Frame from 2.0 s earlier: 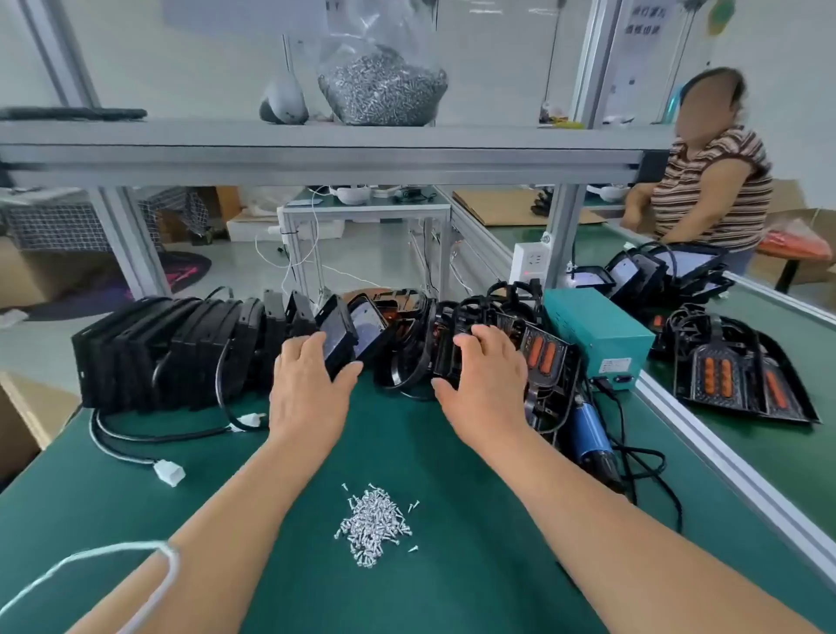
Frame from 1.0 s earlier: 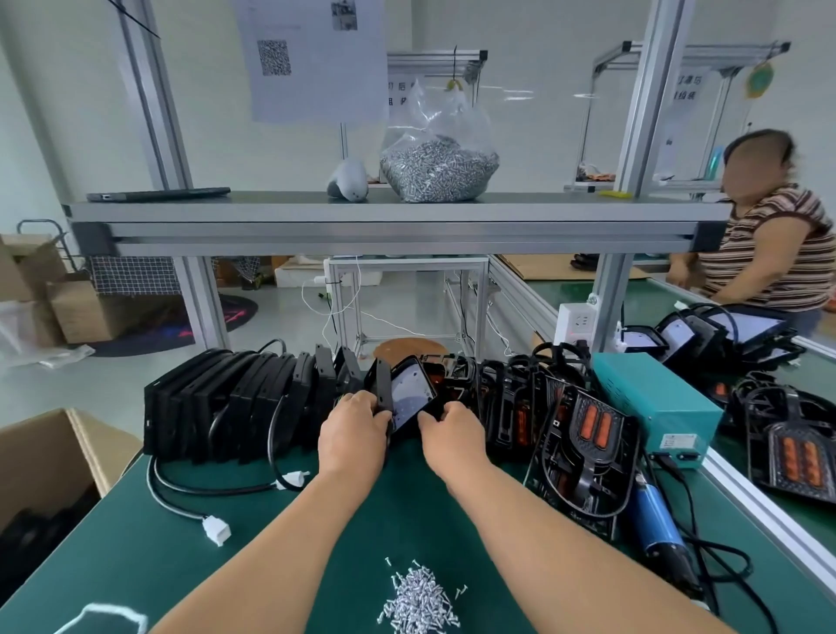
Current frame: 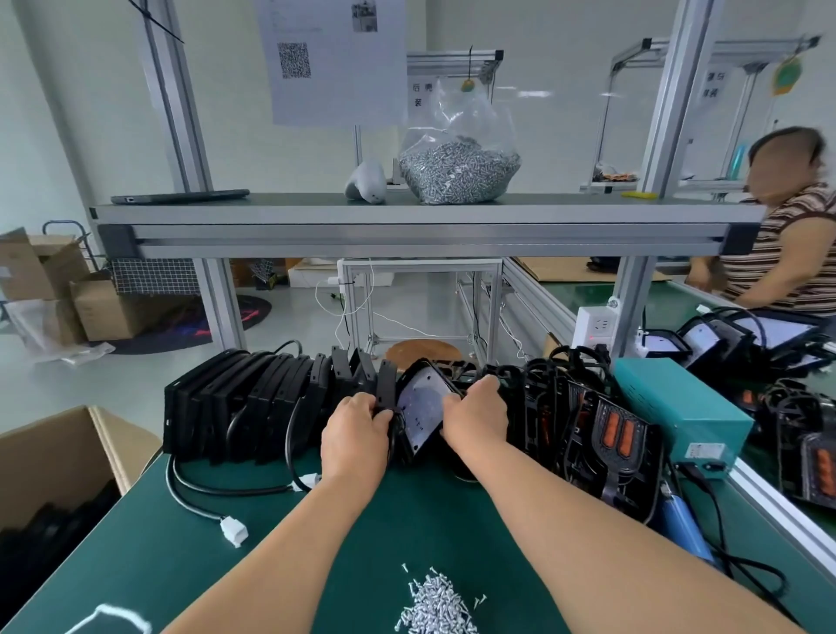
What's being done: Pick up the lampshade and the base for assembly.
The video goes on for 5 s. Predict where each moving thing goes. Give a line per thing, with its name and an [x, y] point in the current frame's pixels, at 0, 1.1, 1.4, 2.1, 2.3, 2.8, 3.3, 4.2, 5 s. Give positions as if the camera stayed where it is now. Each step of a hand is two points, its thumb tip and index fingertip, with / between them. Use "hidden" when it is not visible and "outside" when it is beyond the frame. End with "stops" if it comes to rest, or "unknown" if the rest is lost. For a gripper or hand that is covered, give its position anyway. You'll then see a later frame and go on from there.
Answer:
black lamp base with white LED board and cable: [423, 408] [476, 353] [462, 331] [511, 316] [504, 327] [517, 363] [508, 290] [450, 303] [570, 325]
black lampshade frame with orange strips: hidden [503, 493] [503, 493] [503, 493] [503, 493] [503, 493] [503, 493] outside [263, 601]
left hand: [381, 407]/[374, 404] [390, 414]/[374, 392] [471, 433]/[452, 400] [445, 368]/[439, 405] [444, 399]/[452, 419] [445, 436]/[451, 468] [465, 356]/[490, 387] [521, 566]/[551, 555] [194, 546]/[247, 521]
right hand: [459, 396]/[474, 392] [516, 403]/[503, 392] [503, 382]/[489, 376] [543, 378]/[519, 379] [542, 388]/[521, 391] [548, 421]/[528, 424] [519, 373]/[501, 374] [485, 403]/[478, 403] [513, 425]/[516, 421]

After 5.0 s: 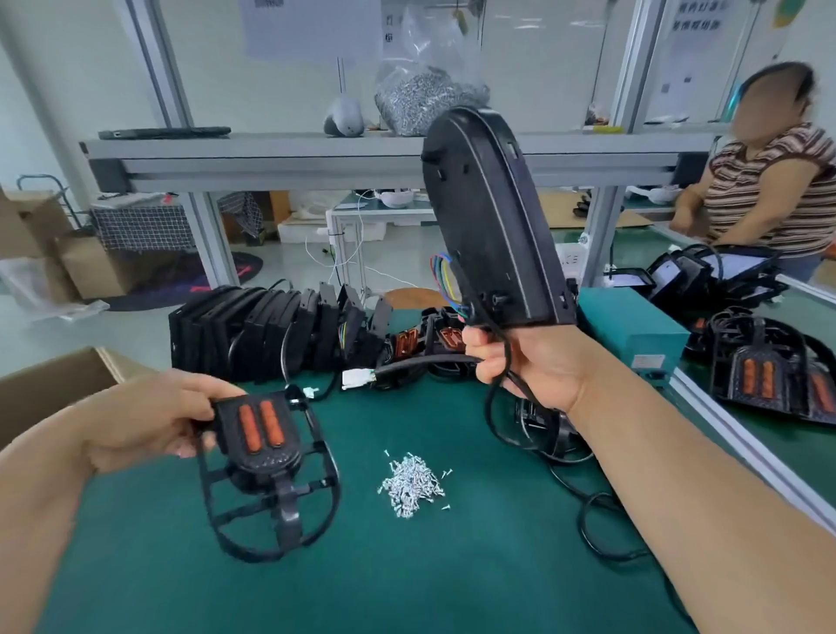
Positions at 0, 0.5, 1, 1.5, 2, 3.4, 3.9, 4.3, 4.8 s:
black lamp base with white LED board and cable: [496, 220] [308, 547] [314, 557] [314, 560] [314, 560] [315, 560] [321, 551] [340, 546] [334, 539]
black lampshade frame with orange strips: [266, 464] [167, 345] [301, 412] [313, 408] [307, 448] [311, 534] [281, 478] [315, 531] [316, 520]
left hand: [207, 426]/[249, 414] [93, 378]/[126, 352] [235, 405]/[257, 392] [260, 412]/[275, 382] [297, 377]/[315, 399] [299, 471]/[320, 473] [256, 501]/[276, 465] [276, 594]/[290, 559] [295, 576]/[296, 545]
right hand: [467, 323]/[466, 315] [394, 471]/[412, 489] [398, 484]/[415, 506] [410, 411]/[399, 433] [356, 450]/[347, 455] [394, 463]/[374, 476] [399, 463]/[382, 480] stops

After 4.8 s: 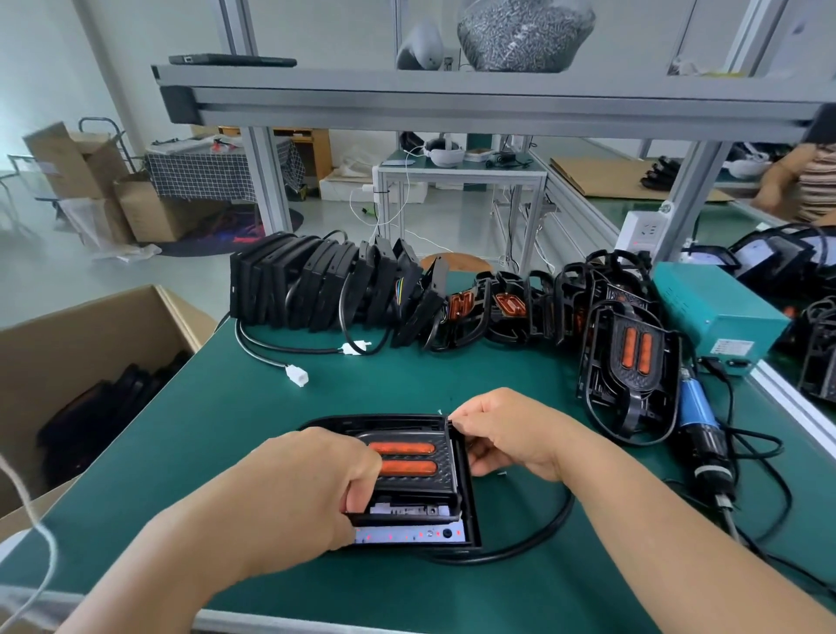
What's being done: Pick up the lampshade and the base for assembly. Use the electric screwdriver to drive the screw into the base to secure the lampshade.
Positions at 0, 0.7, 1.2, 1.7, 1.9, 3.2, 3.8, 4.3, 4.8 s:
black lamp base with white LED board and cable: [392, 490] [391, 484] [388, 446] [376, 449] [385, 451] [350, 452] [351, 456] [345, 465] [317, 465]
black lampshade frame with orange strips: [389, 471] [392, 476] [396, 444] [379, 453] [386, 459] [346, 455] [335, 453] [330, 460] [301, 454]
blue and black electric screwdriver: [699, 418] [699, 418] [699, 418] [699, 418] [699, 418] [699, 413] [717, 400] [748, 367] [663, 356]
left hand: [362, 521]/[364, 491] [365, 532]/[350, 509] [302, 378]/[306, 366] [316, 399]/[337, 385] [322, 387]/[338, 371] [377, 379]/[397, 379] [402, 375]/[426, 380] [412, 398]/[436, 409] [372, 398]/[394, 405]
right hand: [457, 427]/[439, 444] [451, 423]/[443, 445] [431, 437]/[435, 442] [409, 445]/[448, 462] [406, 403]/[453, 424] [652, 452]/[712, 415] [710, 445]/[714, 414] [705, 411]/[722, 378] [633, 371]/[637, 388]

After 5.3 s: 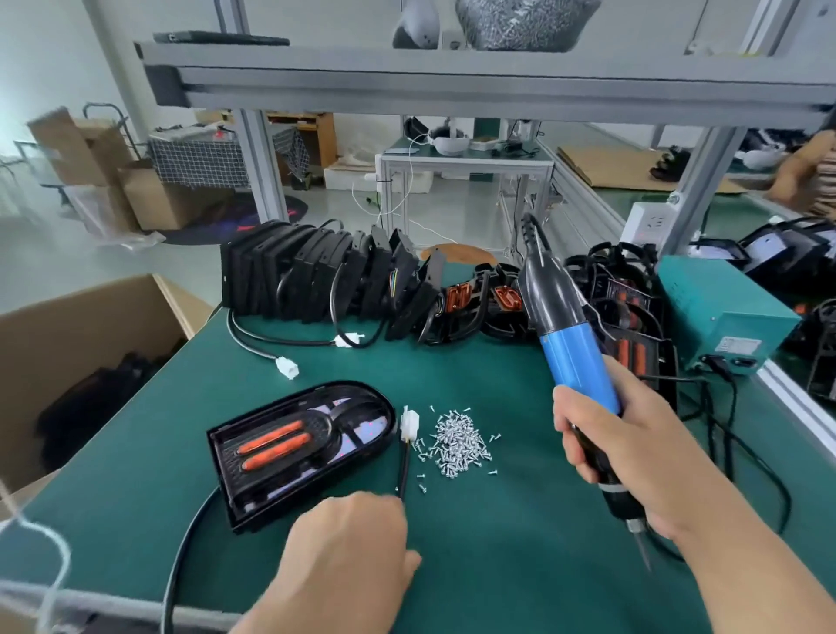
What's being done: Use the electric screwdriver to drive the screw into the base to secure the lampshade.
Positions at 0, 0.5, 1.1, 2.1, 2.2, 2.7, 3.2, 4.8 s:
black lamp base with white LED board and cable: [300, 452] [300, 452] [300, 452] [300, 452] [300, 452] [300, 452] [300, 452] [441, 483]
black lampshade frame with orange strips: [287, 442] [287, 442] [287, 442] [287, 442] [287, 442] [287, 442] [287, 442] [420, 473]
blue and black electric screwdriver: [579, 366] [542, 382] [554, 372] [603, 341] [604, 339] [603, 346] [627, 341] [632, 296]
pile of small silver screws: [456, 443] [456, 443] [457, 444] hidden hidden [522, 406] [522, 407] [527, 398]
left hand: [422, 527]/[393, 522] [380, 495]/[389, 480] [473, 486]/[416, 404] [538, 417]/[527, 363] [541, 402]/[527, 351] [448, 528]/[410, 494] [551, 460]/[490, 396] [548, 450]/[533, 420]
right hand: [555, 400]/[564, 402] [520, 410]/[528, 408] [529, 411]/[537, 415] [563, 383]/[564, 387] [563, 382]/[563, 383] [566, 384]/[563, 393] [586, 378]/[586, 380] [591, 309]/[580, 320]

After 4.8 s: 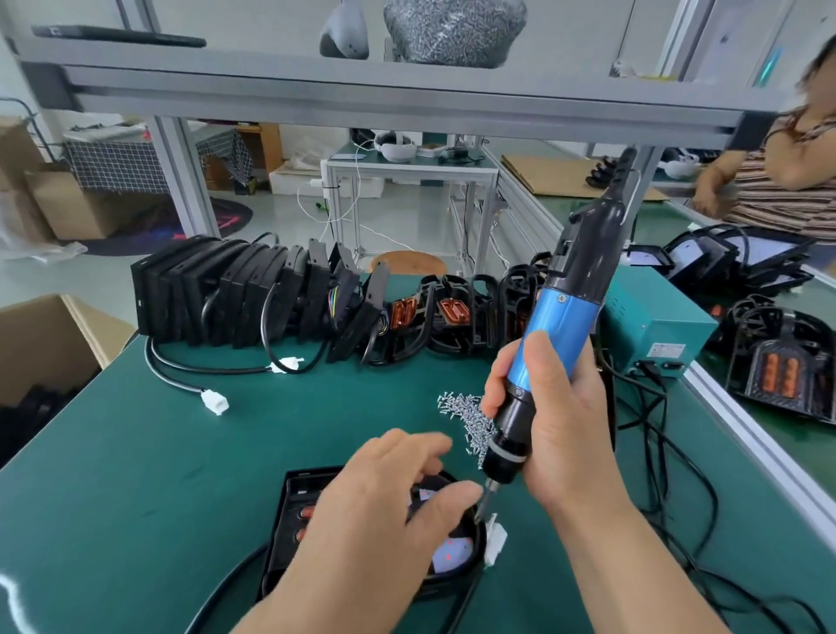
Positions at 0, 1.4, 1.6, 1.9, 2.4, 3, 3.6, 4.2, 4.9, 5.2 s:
black lamp base with white LED board and cable: [376, 533] [385, 538] [385, 538] [385, 538] [385, 538] [385, 538] [385, 538] [378, 545] [394, 562] [396, 565]
black lampshade frame with orange strips: [353, 526] [367, 524] [367, 524] [367, 524] [367, 524] [367, 524] [367, 524] [360, 531] [369, 551] [369, 551]
blue and black electric screwdriver: [556, 333] [585, 338] [582, 338] [585, 339] [602, 293] [605, 285] [593, 284] [581, 347] [553, 370] [509, 381]
small silver screw: hidden hidden hidden hidden [417, 412] [402, 407] [414, 416] [432, 475] [414, 486] [400, 490]
left hand: [486, 489]/[473, 453] [444, 389]/[432, 391] [438, 391]/[436, 402] [434, 395]/[437, 401] [404, 412]/[421, 408] [405, 407]/[411, 417] [415, 414]/[430, 425] [385, 473]/[359, 494] [380, 458]/[354, 484] [380, 458]/[352, 483]
right hand: [524, 337]/[516, 345] [514, 335]/[559, 284] [510, 332]/[556, 281] [511, 330]/[561, 276] [529, 277]/[570, 240] [521, 268]/[561, 228] [503, 272]/[553, 213] [498, 344]/[545, 274] [481, 365]/[521, 315] [442, 377]/[455, 362]

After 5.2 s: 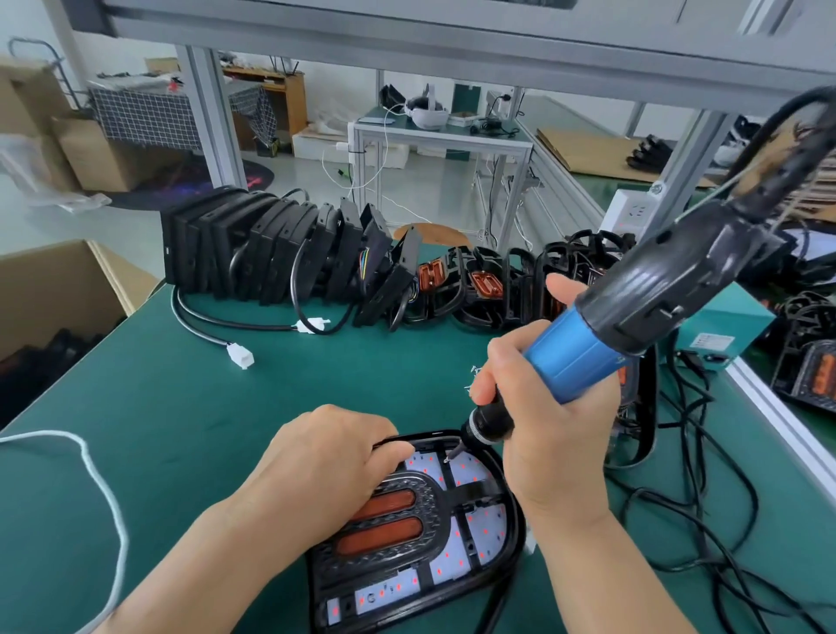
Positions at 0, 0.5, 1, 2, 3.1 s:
black lamp base with white LED board and cable: [415, 533] [409, 541] [403, 543] [350, 521] [355, 524]
black lampshade frame with orange strips: [400, 518] [389, 520] [386, 519] [349, 519] [365, 522]
blue and black electric screwdriver: [575, 353] [476, 365] [447, 368] [690, 331] [683, 324]
left hand: [411, 426]/[379, 449] [402, 431]/[356, 468] [383, 442]/[414, 461] [344, 443]/[298, 463] [430, 370]/[451, 376]
right hand: [496, 344]/[515, 328] [393, 387]/[416, 366] [373, 401]/[403, 372] [609, 311]/[663, 297] [591, 310]/[641, 293]

